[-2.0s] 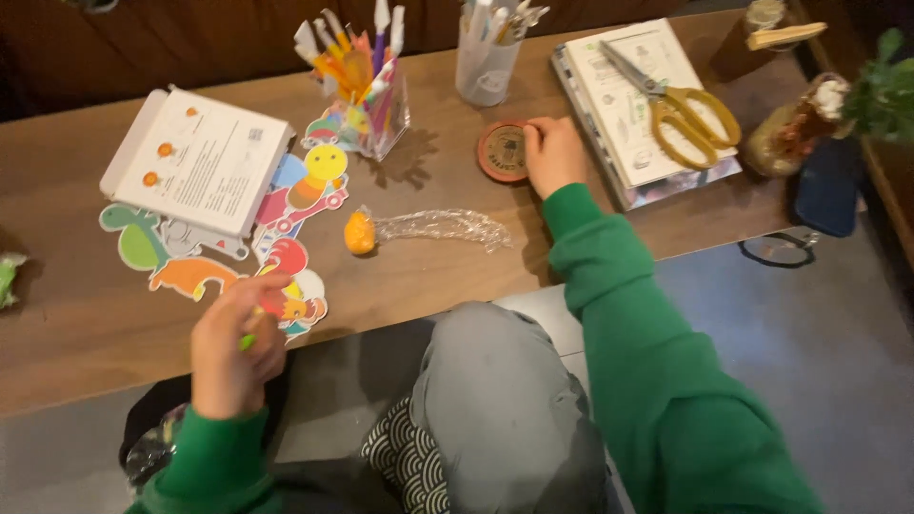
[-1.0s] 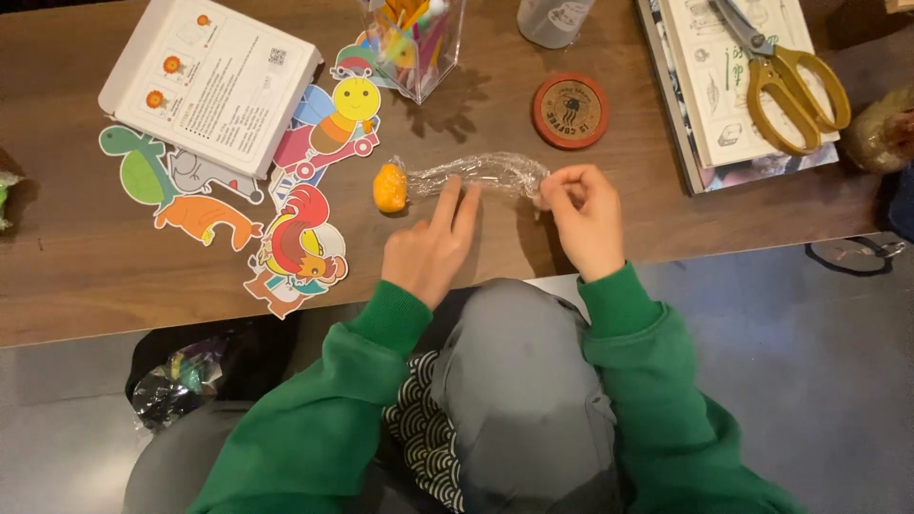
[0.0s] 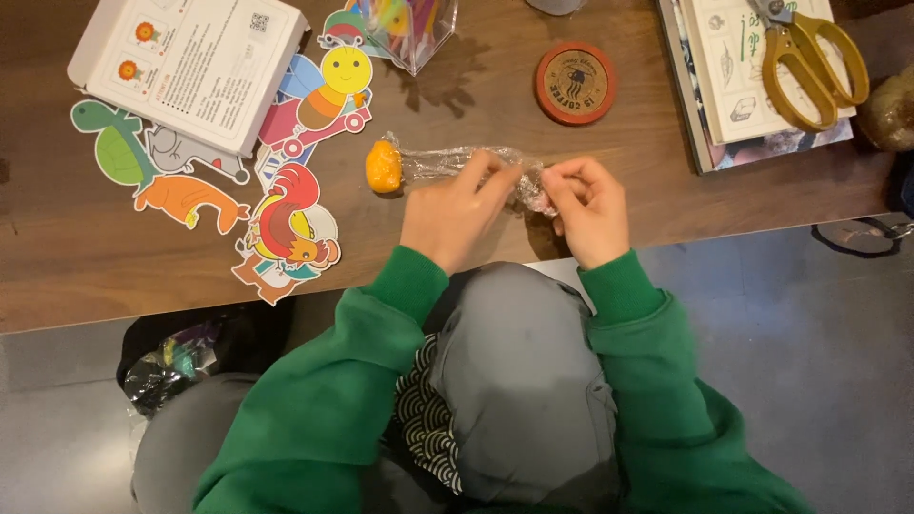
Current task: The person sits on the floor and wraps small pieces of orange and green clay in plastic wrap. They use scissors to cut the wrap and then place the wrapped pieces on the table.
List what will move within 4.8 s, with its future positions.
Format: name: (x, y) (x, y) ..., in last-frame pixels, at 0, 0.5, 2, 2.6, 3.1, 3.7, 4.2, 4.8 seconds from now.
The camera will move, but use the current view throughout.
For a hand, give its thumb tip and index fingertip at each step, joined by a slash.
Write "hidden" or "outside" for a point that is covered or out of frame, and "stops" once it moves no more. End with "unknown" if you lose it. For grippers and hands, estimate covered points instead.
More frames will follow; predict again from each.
small green clay piece: hidden hidden (377, 206) (377, 200) (446, 196) (525, 191) (539, 195) (532, 188)
clear plastic wrap: (471, 166) (471, 170) (490, 182) (502, 165) (482, 187) (492, 186) (461, 186) (450, 183)
left hand: (506, 183)/(511, 170) (499, 188)/(497, 187) (377, 143)/(366, 159) (434, 177)/(405, 155) (413, 181)/(341, 167) (546, 206)/(521, 138) (539, 210)/(540, 176) (532, 203)/(528, 184)
right hand: (547, 172)/(546, 172) (541, 176)/(541, 175) (589, 163)/(584, 164) (617, 126)/(610, 134) (563, 149)/(562, 150) (570, 150)/(565, 149) (566, 152)/(563, 151) (606, 171)/(600, 138)

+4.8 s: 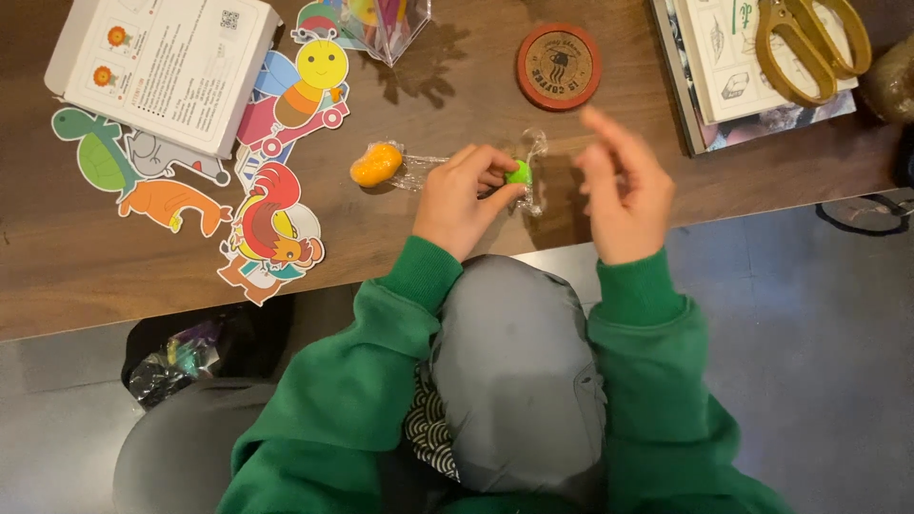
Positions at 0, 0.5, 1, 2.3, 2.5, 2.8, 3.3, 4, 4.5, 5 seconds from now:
small green clay piece: (518, 173) (515, 175) (503, 173) (495, 174) (498, 173) (501, 177) (498, 172) (488, 174) (484, 174) (492, 166)
clear plastic wrap: (436, 171) (498, 169) (490, 180) (477, 180) (484, 172) (484, 188) (478, 187) (473, 188) (472, 187) (475, 164)
left hand: (520, 189)/(514, 169) (496, 174)/(507, 168) (488, 167)/(485, 155) (462, 177)/(466, 179) (468, 160)/(470, 149) (468, 178)/(488, 152) (480, 160)/(476, 159) (467, 172)/(480, 152) (468, 165)/(468, 151) (473, 162)/(475, 153)
right hand: (591, 152)/(584, 118) (506, 191)/(518, 156) (521, 176)/(527, 157) (492, 195)/(505, 164) (492, 195)/(504, 164) (499, 194)/(507, 163) (497, 194)/(511, 155) (507, 183)/(505, 185) (490, 196)/(496, 198) (486, 181)/(493, 149)

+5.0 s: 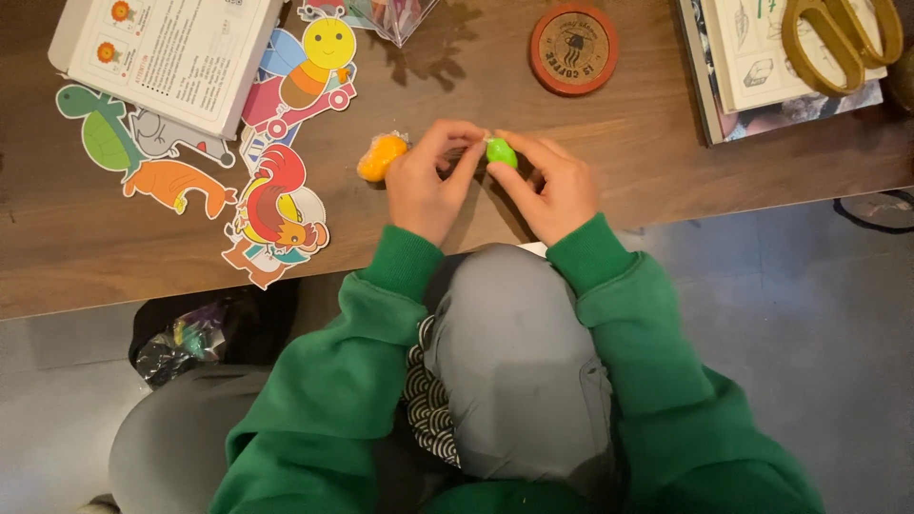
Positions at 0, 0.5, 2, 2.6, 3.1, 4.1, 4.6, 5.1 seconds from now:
orange clay piece: (380, 157) hidden (461, 184) (466, 168) (477, 171) (493, 182) (503, 176) (514, 173)
small green clay piece: (500, 153) (505, 146) (562, 150) (600, 148) (567, 158) (549, 164) (555, 165) (558, 156)
clear plastic wrap: (483, 150) (474, 153) (502, 174) (521, 159) (510, 171) (514, 167) (520, 170) (529, 153)
left hand: (480, 148)/(483, 139) (440, 148)/(454, 87) (467, 153)/(472, 140) (492, 152)/(456, 117) (466, 134)/(482, 122) (476, 131)/(492, 139) (524, 166)/(515, 140) (531, 170)/(518, 139)
right hand: (494, 168)/(502, 135) (490, 164)/(513, 131) (546, 148)/(541, 133) (581, 145)/(576, 132) (550, 151)/(544, 141) (524, 174)/(528, 138) (531, 178)/(542, 150) (534, 168)/(562, 144)

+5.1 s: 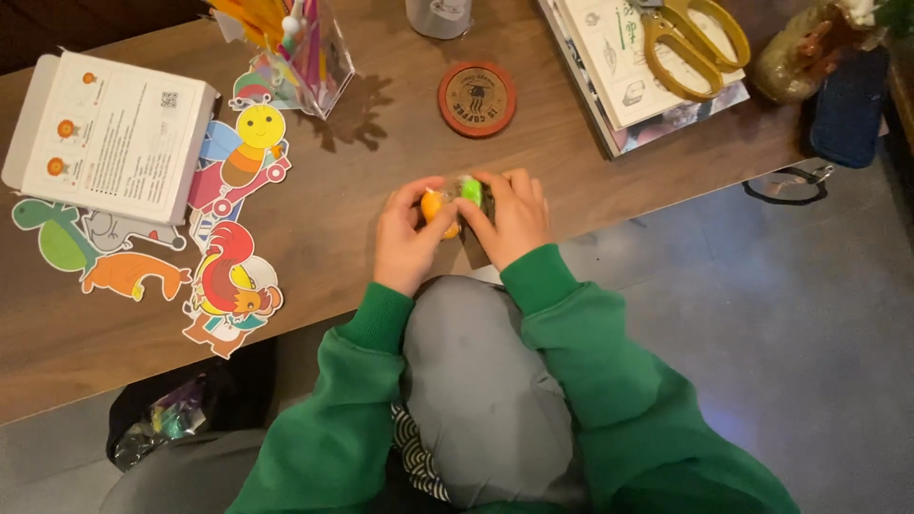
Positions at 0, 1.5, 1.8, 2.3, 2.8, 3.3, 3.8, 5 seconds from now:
orange clay piece: (438, 211) (412, 219) (416, 222) (415, 222) (402, 226) (332, 298) (174, 358) (179, 380)
small green clay piece: (471, 191) (445, 203) stops
clear plastic wrap: (453, 191) (424, 213) (425, 213) (424, 216) (409, 220) (359, 315) (208, 357) (194, 338)
gold-handled scissors: (676, 24) (529, 296) (510, 270) (499, 270) (501, 265) (649, 47) (259, 198) (259, 198)
left hand: (455, 207)/(440, 181) (418, 215)/(398, 191) (420, 218)/(398, 195) (418, 216)/(394, 197) (400, 221)/(382, 198) (349, 321)/(306, 269) (195, 385)/(131, 338) (208, 404)/(120, 398)
right hand: (460, 203)/(483, 179) (535, 296)/(521, 336) (513, 263)/(504, 310) (498, 263)/(511, 305) (521, 252)/(508, 299) (638, 61)/(655, 67) (213, 382)/(193, 321) (231, 269)/(259, 264)

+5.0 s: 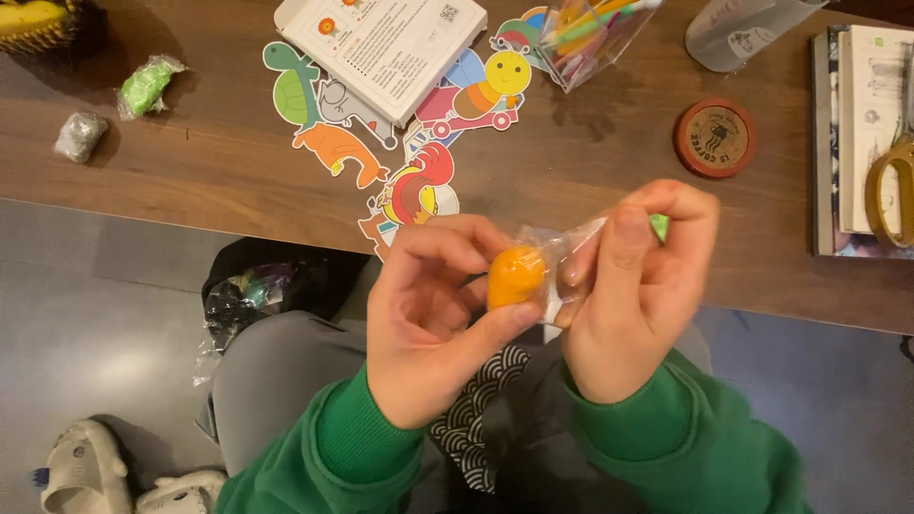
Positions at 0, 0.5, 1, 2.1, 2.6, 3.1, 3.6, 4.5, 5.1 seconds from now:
orange clay piece: (516, 280) (520, 257) (534, 277) (532, 269) (531, 245) (515, 232) (545, 295) (513, 301) (549, 248)
clear plastic wrap: (553, 250) (538, 238) (540, 263) (539, 255) (550, 247) (488, 259) (537, 329) (517, 293) (540, 252)
left hand: (531, 314)/(474, 271) (508, 275)/(480, 216) (506, 269)/(508, 252) (524, 275)/(533, 251) (525, 264)/(513, 233) (497, 264)/(495, 213) (510, 321)/(513, 296) (503, 294)/(504, 267) (552, 269)/(461, 169)
right hand: (633, 206)/(633, 212) (591, 211)/(589, 212) (575, 248)/(592, 241) (563, 230)/(567, 232) (607, 164)/(605, 164) (551, 268)/(566, 208) (601, 363)/(616, 361) (549, 250)/(525, 266) (565, 207)/(494, 202)

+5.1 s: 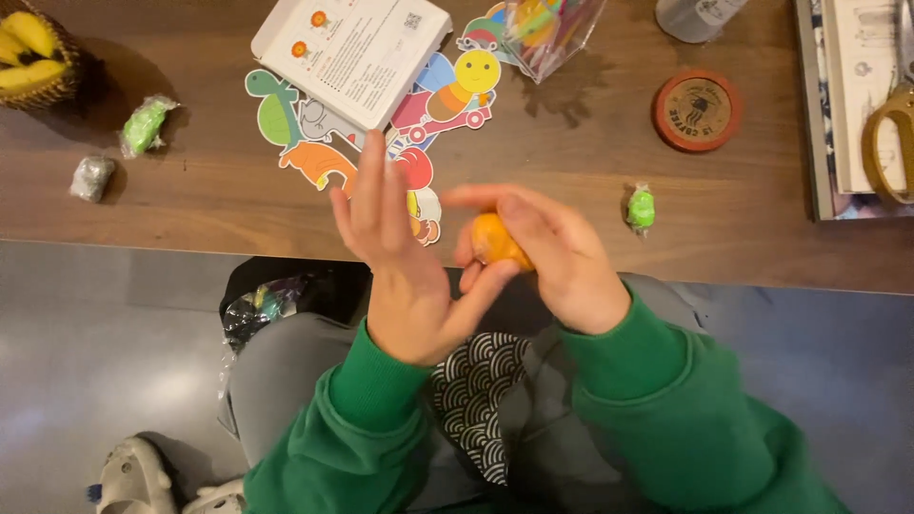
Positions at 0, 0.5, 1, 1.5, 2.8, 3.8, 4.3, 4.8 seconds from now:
orange clay piece: (498, 241) (482, 200) (505, 194) (525, 188) (489, 127) stops
small green clay piece: (641, 208) (641, 208) (641, 208) (641, 208) (454, 230) (479, 265) (466, 241) (474, 193)
clear plastic wrap: (490, 246) (482, 200) (505, 194) (525, 188) (489, 127) stops
left hand: (509, 261)/(397, 174) (463, 215)/(446, 192) (433, 215)/(471, 173) (514, 176)/(537, 172) (442, 256)/(446, 215) (472, 280)/(474, 241) (470, 263)/(456, 220) (475, 196)/(477, 175)
right hand: (504, 200)/(447, 202) (494, 173)/(461, 148) (396, 305)/(400, 220) (611, 98)/(622, 42) (478, 244)/(483, 210) (505, 249)/(520, 215) (489, 243)/(496, 224) (511, 156)/(516, 155)

